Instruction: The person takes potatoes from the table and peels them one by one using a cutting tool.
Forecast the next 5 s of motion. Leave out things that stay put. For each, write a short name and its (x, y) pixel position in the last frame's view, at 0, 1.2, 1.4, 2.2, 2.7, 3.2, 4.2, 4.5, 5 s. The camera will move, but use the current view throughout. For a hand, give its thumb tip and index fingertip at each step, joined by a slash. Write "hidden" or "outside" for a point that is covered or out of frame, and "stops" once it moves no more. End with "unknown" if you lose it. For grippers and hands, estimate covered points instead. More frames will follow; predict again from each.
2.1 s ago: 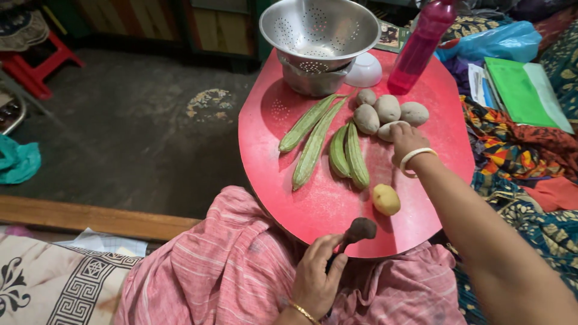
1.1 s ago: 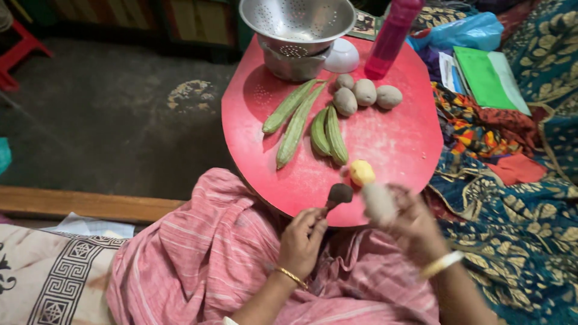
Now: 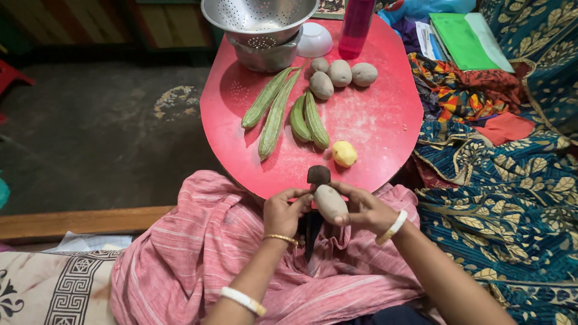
large grey-brown potato: (331, 204) (323, 204) (324, 206) (324, 192) (324, 194) (326, 199) (328, 200) (329, 196) (328, 201)
right hand: (336, 224)/(321, 187) (321, 218)/(322, 185) (322, 223)/(324, 187) (321, 204)/(325, 174) (315, 202)/(332, 176) (313, 201)/(343, 183) (330, 210)/(345, 180) (326, 204)/(336, 178) (321, 209)/(339, 185)

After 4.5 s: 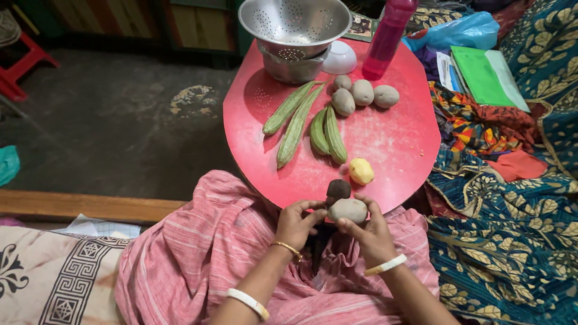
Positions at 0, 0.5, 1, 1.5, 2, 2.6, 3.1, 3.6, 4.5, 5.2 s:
large grey-brown potato: (348, 212) (348, 217) (347, 220) (347, 218) (347, 220) (345, 221) (345, 228) (345, 222) (344, 210) (343, 211)
right hand: (342, 221)/(354, 196) (337, 225)/(357, 203) (333, 225)/(357, 209) (330, 218)/(359, 206) (328, 222)/(361, 212) (360, 225)/(353, 206) (350, 252)/(340, 206) (349, 242)/(340, 202) (336, 224)/(344, 190) (328, 222)/(351, 193)

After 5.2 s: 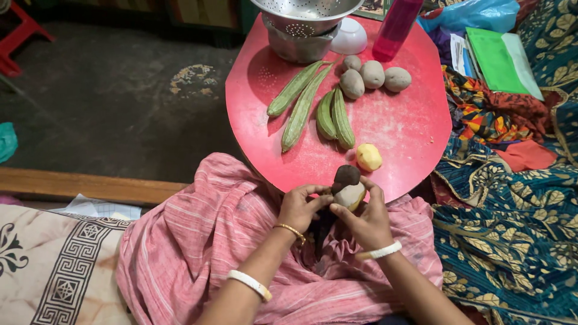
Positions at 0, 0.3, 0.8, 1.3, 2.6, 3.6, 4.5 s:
large grey-brown potato: (349, 196) (349, 194) (351, 198) (410, 264) (358, 202) (352, 205) (349, 202)
left hand: (330, 198)/(330, 190) (328, 199)/(329, 189) (329, 201)/(328, 189) (326, 199)/(324, 193) (322, 208)/(315, 211) (333, 200)/(333, 193) (330, 192)/(332, 187)
right hand: (333, 207)/(357, 177) (331, 201)/(366, 180) (333, 204)/(372, 177) (388, 302)/(397, 285) (355, 220)/(358, 182) (360, 226)/(344, 188) (349, 217)/(348, 181)

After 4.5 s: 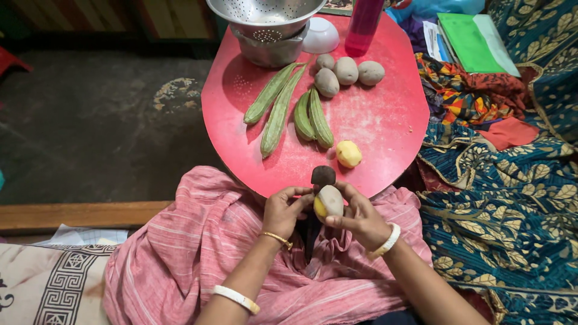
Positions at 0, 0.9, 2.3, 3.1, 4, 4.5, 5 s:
large grey-brown potato: (329, 204) (329, 201) (349, 211) (338, 218) (331, 212) (328, 207) (327, 211)
left hand: (310, 196)/(312, 191) (312, 203)/(312, 192) (315, 199)/(313, 191) (307, 202)/(305, 197) (309, 208)/(307, 204) (311, 210)/(310, 201) (310, 210)/(312, 200)
right hand: (327, 220)/(325, 183) (321, 215)/(331, 181) (342, 235)/(362, 183) (328, 234)/(337, 197) (324, 227)/(332, 194) (324, 218)/(328, 187) (327, 232)/(321, 188)

